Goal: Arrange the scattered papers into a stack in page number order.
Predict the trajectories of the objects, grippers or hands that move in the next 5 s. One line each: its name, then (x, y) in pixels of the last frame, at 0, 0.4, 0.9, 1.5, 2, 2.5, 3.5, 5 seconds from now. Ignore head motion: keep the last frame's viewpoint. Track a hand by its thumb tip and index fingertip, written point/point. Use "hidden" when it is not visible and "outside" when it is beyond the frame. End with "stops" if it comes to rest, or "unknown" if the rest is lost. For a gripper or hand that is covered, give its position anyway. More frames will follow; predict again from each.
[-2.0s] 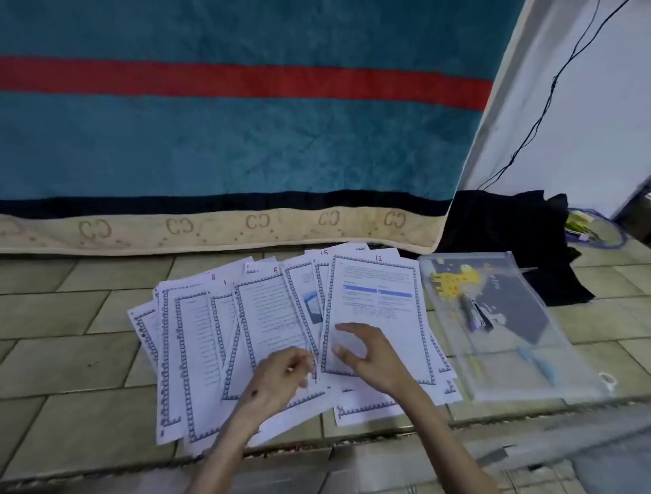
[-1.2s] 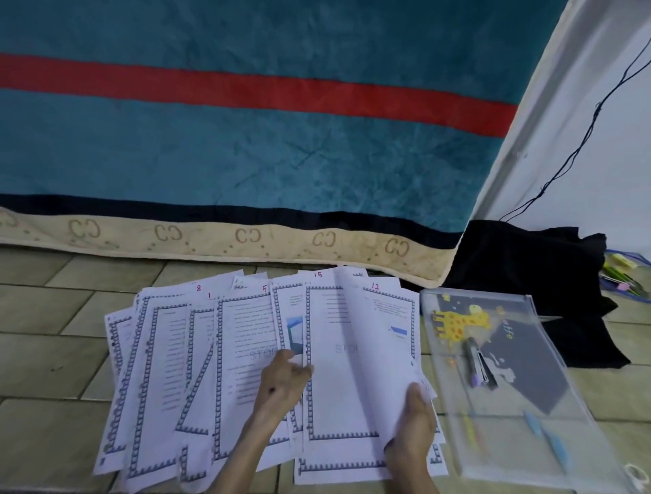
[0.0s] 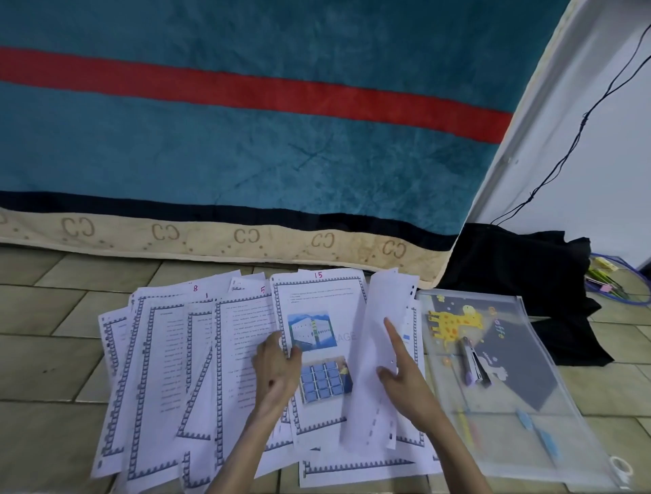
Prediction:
text page numbered 6: (247, 367) (247, 367) (247, 367) (283, 367) (293, 372) (316, 368) (336, 358) (358, 364)
page 12 with blue table: (402, 351) (403, 348) hidden hidden hidden hidden (385, 359) hidden
page 15 with blue pictures: (320, 354) (340, 339) (409, 358) hidden hidden hidden hidden hidden
page 4 with hard drive picture: hidden (315, 303) (333, 354) (414, 357) (396, 357) (416, 350) hidden hidden
text page numbered 11: hidden hidden hidden hidden (201, 340) (201, 340) (201, 340) (237, 386)
left hand: (294, 342)/(280, 331) (324, 329)/(321, 312) (299, 348)/(279, 323) (288, 353)/(256, 330) (248, 346)/(247, 341) (267, 331)/(283, 335) (196, 347)/(178, 348) (199, 356)/(168, 351)
right hand: (385, 368)/(384, 316) (369, 342)/(365, 330) (431, 356)/(417, 320) (427, 342)/(432, 294) (406, 344)/(393, 313) (427, 333)/(411, 305) (331, 350)/(323, 313) (396, 382)/(381, 354)

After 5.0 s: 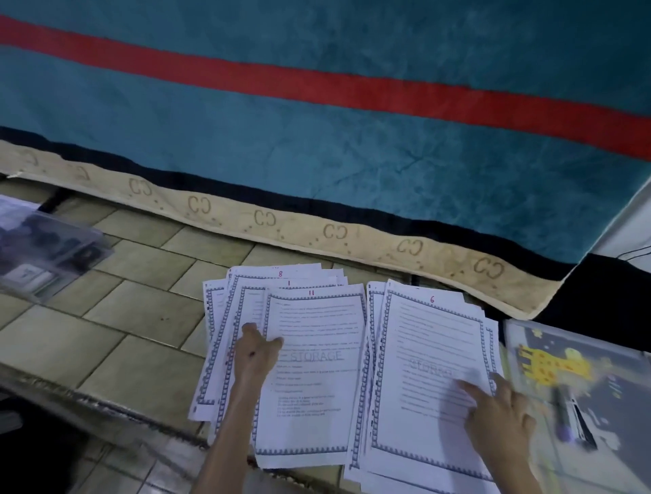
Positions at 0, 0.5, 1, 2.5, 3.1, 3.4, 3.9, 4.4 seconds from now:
text page numbered 1: (252, 311) (252, 311) (266, 341) (486, 380) (513, 418) (517, 414) stops
text page numbered 6: (432, 382) (437, 379) (437, 379) (389, 349) (372, 360) (377, 356) (383, 360) hidden
text page numbered 11: (310, 372) (318, 343) (314, 358) (310, 326) (310, 326) (310, 326) (310, 326) hidden
left hand: (280, 336)/(255, 325) (272, 304)/(308, 323) (236, 316)/(236, 321) (353, 326)/(357, 318) (331, 336)/(312, 322) (321, 308)/(328, 326) (307, 331)/(300, 323) (311, 314)/(308, 311)
right hand: (473, 413)/(458, 378) (281, 347)/(325, 303) (312, 327)/(316, 308) (524, 406)/(532, 387) (517, 388)/(538, 367) (325, 317)/(352, 313) (403, 350)/(420, 308) (415, 350)/(399, 332)

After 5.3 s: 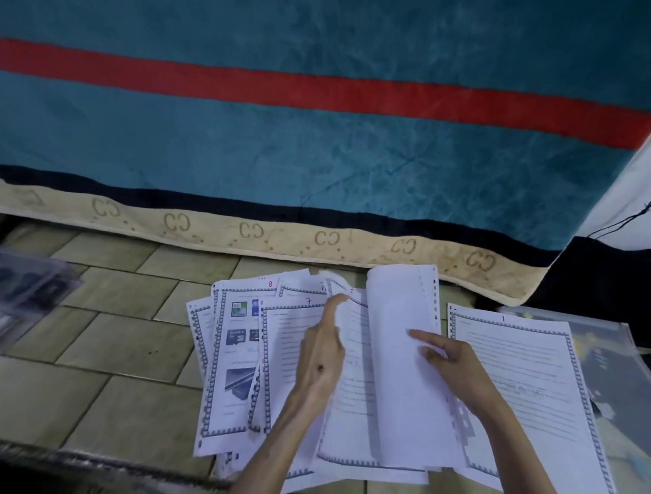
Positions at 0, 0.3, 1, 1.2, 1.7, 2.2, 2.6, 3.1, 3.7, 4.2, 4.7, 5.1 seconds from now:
page 12 with blue table: hidden hidden (341, 363) (347, 364) (347, 364) (404, 367) (400, 369) hidden hidden hidden hidden hidden
text page numbered 10: hidden hidden hidden hidden hidden (350, 370) (348, 352) (403, 371) hidden hidden hidden hidden
page 15 with blue pictures: hidden hidden hidden hidden hidden hidden (321, 314) (338, 364) (392, 360) (382, 366) hidden hidden
left hand: (329, 327)/(346, 297) (327, 316)/(327, 316) (306, 338)/(298, 334) (317, 338)/(310, 330) (304, 340)/(301, 340) (338, 335)/(323, 317) (345, 328)/(349, 332) (316, 336)/(295, 326) (374, 322)/(387, 324) (317, 314)/(311, 323) (272, 322)/(266, 312) (312, 310)/(316, 308)
right hand: (419, 347)/(405, 329) (364, 345)/(371, 303) (412, 344)/(394, 321) (442, 340)/(422, 322) (460, 334)/(435, 318) (410, 335)/(402, 297) (400, 332)/(388, 318) (407, 335)/(409, 290) (398, 328)/(396, 338) (375, 319)/(395, 280) (339, 336)/(344, 321) (298, 363)/(333, 322)

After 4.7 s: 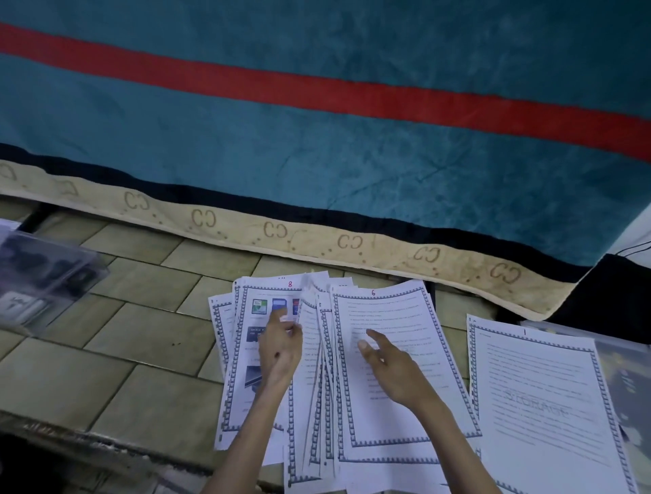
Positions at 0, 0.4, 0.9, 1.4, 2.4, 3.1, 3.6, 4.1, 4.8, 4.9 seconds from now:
text page numbered 6: (397, 367) (402, 367) (414, 365) (427, 362) stops
text page numbered 11: hidden (307, 381) (339, 369) (363, 364) hidden hidden hidden hidden hidden hidden
page 8 with memory card pictures: (254, 356) (254, 356) (254, 356) (254, 356) (349, 363) (356, 365) (362, 364) hidden hidden hidden
page 9 with blue picture: hidden hidden hidden hidden (286, 367) (306, 355) (306, 361) (361, 358) stops
page 14 with device photos: hidden hidden hidden hidden (245, 321) (245, 321) (245, 321) (288, 355) (322, 333) (323, 333)
left hand: (294, 322)/(288, 311) (335, 312)/(339, 311) (311, 339)/(308, 344) (316, 307)/(350, 332) (310, 305)/(323, 312) (298, 320)/(285, 333) (283, 324)/(288, 339) (277, 325)/(265, 327) (333, 306)/(327, 313) (335, 306)/(334, 310)
right hand: (361, 340)/(365, 326) (322, 364)/(354, 326) (436, 350)/(413, 308) (348, 335)/(363, 297) (350, 330)/(346, 328) (369, 337)/(359, 306) (371, 333)/(362, 308) (364, 338)/(357, 326) stops

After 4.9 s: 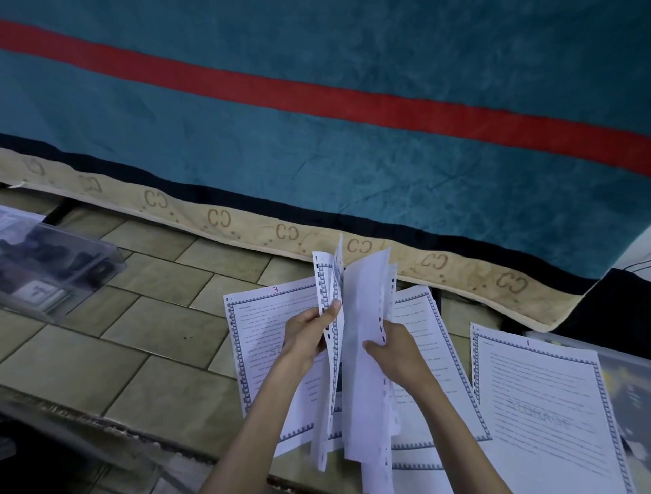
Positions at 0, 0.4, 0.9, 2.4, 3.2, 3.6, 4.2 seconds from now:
text page numbered 1: (544, 418) (544, 418) (544, 418) (534, 428) (541, 394) (466, 406) (521, 434)
text page numbered 2: (325, 351) (340, 348) (303, 364) (432, 337) (427, 388) (397, 393) (453, 424)
page 14 with device photos: (337, 326) (355, 347) (367, 345) hidden hidden hidden hidden
left hand: (344, 306)/(343, 311) (348, 303)/(356, 311) (280, 307)/(272, 308) (397, 273)/(396, 267) (400, 330)/(401, 332) (409, 332)/(428, 349) (296, 325)/(308, 317)
right hand: (368, 339)/(361, 330) (343, 327)/(342, 322) (366, 327)/(389, 343) (562, 426)/(632, 449) (568, 374)/(558, 377) (506, 383)/(507, 379) (528, 373)/(560, 355)

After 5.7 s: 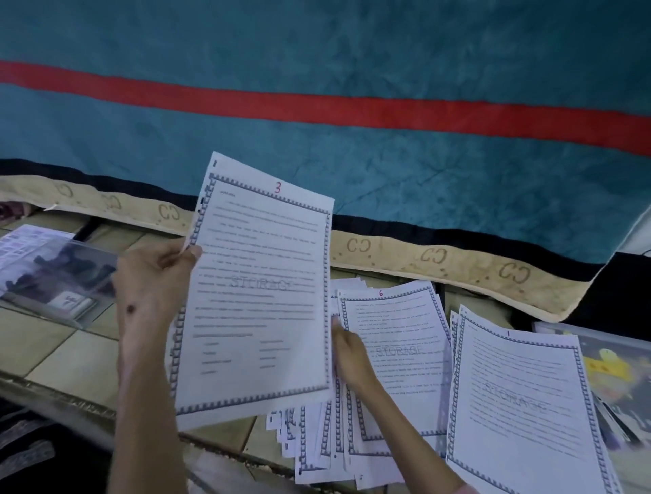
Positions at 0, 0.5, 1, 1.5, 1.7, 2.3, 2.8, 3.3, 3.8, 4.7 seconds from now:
text page numbered 1: (524, 407) (524, 407) (526, 418) (526, 353) (436, 350) (597, 446) (592, 439) stops
text page numbered 2: hidden outside outside (454, 315) (366, 338) hidden hidden hidden hidden hidden
text page numbered 3: (259, 295) (372, 361) (374, 378) (382, 367) (342, 353) hidden hidden hidden hidden hidden
text page numbered 6: (397, 356) (397, 356) (397, 356) (397, 356) (397, 356) (397, 356) (396, 358) (411, 381) (421, 380) (439, 391)
left hand: (198, 245)/(201, 238) (331, 317)/(328, 318) (337, 326)/(329, 327) (338, 318)/(338, 310) (354, 319)/(360, 310) (346, 339)/(328, 326) (346, 342)/(318, 330) (334, 339)/(292, 329) (310, 341)/(273, 330) (263, 339)/(245, 329)
right hand: (327, 319)/(307, 341) (510, 355)/(506, 354) (568, 431)/(598, 448) (561, 377)/(550, 372) (477, 368)/(466, 361) outside (438, 366)/(451, 361) (458, 365)/(456, 332) (351, 382)/(356, 348) (359, 372)/(377, 338)

